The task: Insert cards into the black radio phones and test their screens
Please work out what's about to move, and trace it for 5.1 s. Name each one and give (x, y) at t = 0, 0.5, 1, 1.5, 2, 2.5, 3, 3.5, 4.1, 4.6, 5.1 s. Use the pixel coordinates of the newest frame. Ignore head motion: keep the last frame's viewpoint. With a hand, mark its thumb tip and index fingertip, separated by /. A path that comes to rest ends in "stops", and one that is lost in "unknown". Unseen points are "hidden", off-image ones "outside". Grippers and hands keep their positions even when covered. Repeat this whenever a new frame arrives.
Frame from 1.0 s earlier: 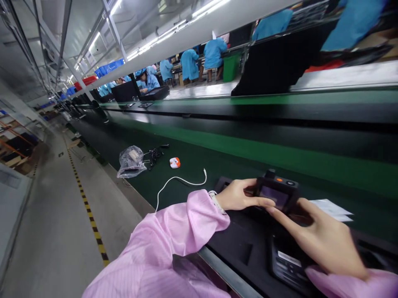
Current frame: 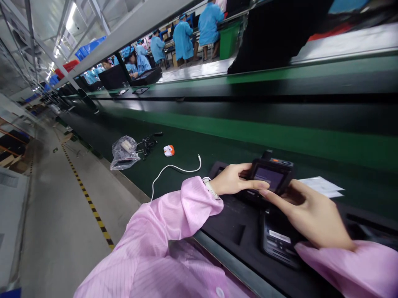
black radio phone: (269, 180) (268, 178) (268, 174) (268, 174) (265, 175) (265, 176) (265, 176) (266, 174) (272, 172) (275, 175) (280, 178)
left hand: (277, 195)/(268, 174) (283, 184)/(270, 171) (279, 178)/(272, 170) (279, 179)/(272, 169) (279, 181)/(270, 169) (279, 181)/(269, 169) (277, 182)/(270, 168) (278, 179)/(270, 168) (278, 163)/(261, 173) (280, 164)/(269, 174) (282, 167)/(279, 175)
right hand: (262, 190)/(272, 192) (258, 185)/(275, 187) (257, 182)/(274, 186) (257, 182)/(275, 186) (255, 182)/(270, 184) (255, 183)/(269, 184) (255, 183)/(272, 186) (257, 182)/(271, 184) (262, 181)/(278, 182) (279, 178)/(276, 161) (280, 177)/(271, 163)

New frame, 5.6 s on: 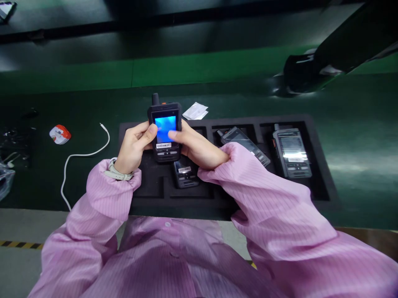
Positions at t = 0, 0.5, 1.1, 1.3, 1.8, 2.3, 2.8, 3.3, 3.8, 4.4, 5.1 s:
left hand: (160, 124)/(164, 131) (159, 123)/(164, 132) (160, 124)/(164, 132) (161, 124)/(165, 131) (162, 124)/(165, 131) (162, 124)/(166, 130) (160, 122)/(164, 131) (160, 124)/(165, 133) (160, 122)/(160, 135) (159, 122)/(158, 137) (160, 125)/(163, 134)
right hand: (164, 134)/(157, 121) (167, 149)/(157, 121) (165, 141)/(157, 125) (167, 123)/(155, 121) (171, 113)/(153, 117) (164, 130)/(156, 121) (171, 131)/(157, 118) (160, 138)/(160, 123) (169, 141)/(158, 119) (170, 143)/(157, 120) (168, 133)/(157, 120)

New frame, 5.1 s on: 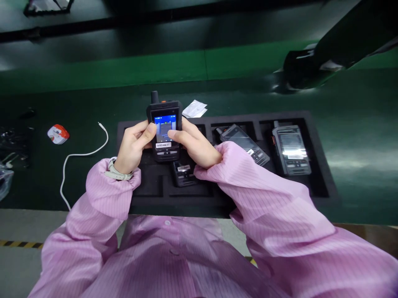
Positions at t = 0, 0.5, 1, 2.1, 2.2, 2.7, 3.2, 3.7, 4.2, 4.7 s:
right hand: (166, 132)/(155, 119) (158, 134)/(159, 122) (162, 132)/(158, 120) (165, 129)/(158, 120) (164, 131)/(158, 120) (167, 134)/(158, 123) (166, 128)/(157, 119) (167, 132)/(157, 119) (166, 128)/(156, 121) (167, 122)/(156, 121)

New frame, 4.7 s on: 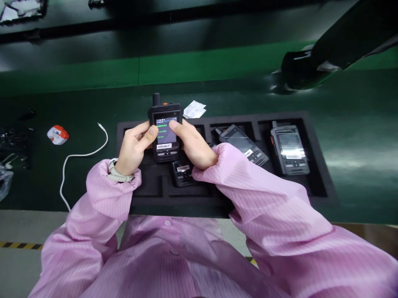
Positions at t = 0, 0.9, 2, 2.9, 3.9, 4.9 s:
right hand: (166, 123)/(156, 122) (172, 116)/(155, 121) (158, 139)/(160, 118) (163, 138)/(159, 116) (173, 116)/(154, 119) (163, 137)/(158, 113)

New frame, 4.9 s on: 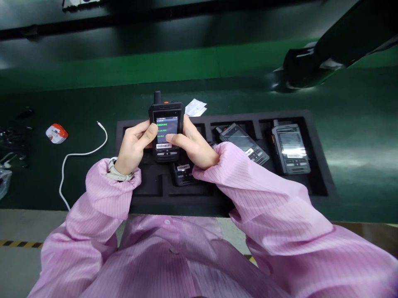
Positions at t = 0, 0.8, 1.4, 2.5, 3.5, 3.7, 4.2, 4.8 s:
right hand: (163, 135)/(158, 111) (165, 128)/(159, 113) (168, 124)/(157, 112) (165, 135)/(157, 111) (167, 124)/(157, 115) (168, 123)/(157, 115) (168, 131)/(157, 112) (167, 118)/(155, 114)

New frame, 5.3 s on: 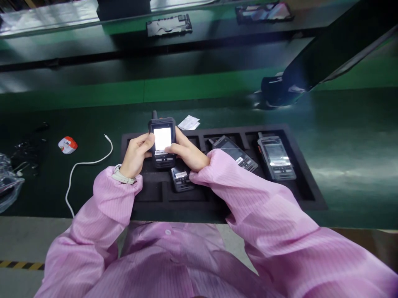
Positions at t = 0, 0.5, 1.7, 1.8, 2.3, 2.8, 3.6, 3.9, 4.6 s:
left hand: (158, 134)/(160, 142) (159, 134)/(160, 144) (159, 134)/(156, 146) (159, 133)/(156, 147) (159, 133)/(157, 146) (159, 133)/(163, 140) (159, 133)/(161, 143) (159, 133)/(162, 142) (160, 133)/(154, 148)
right hand: (164, 149)/(157, 131) (167, 127)/(155, 127) (162, 142)/(156, 125) (163, 140)/(157, 125) (163, 143)/(157, 124) stops

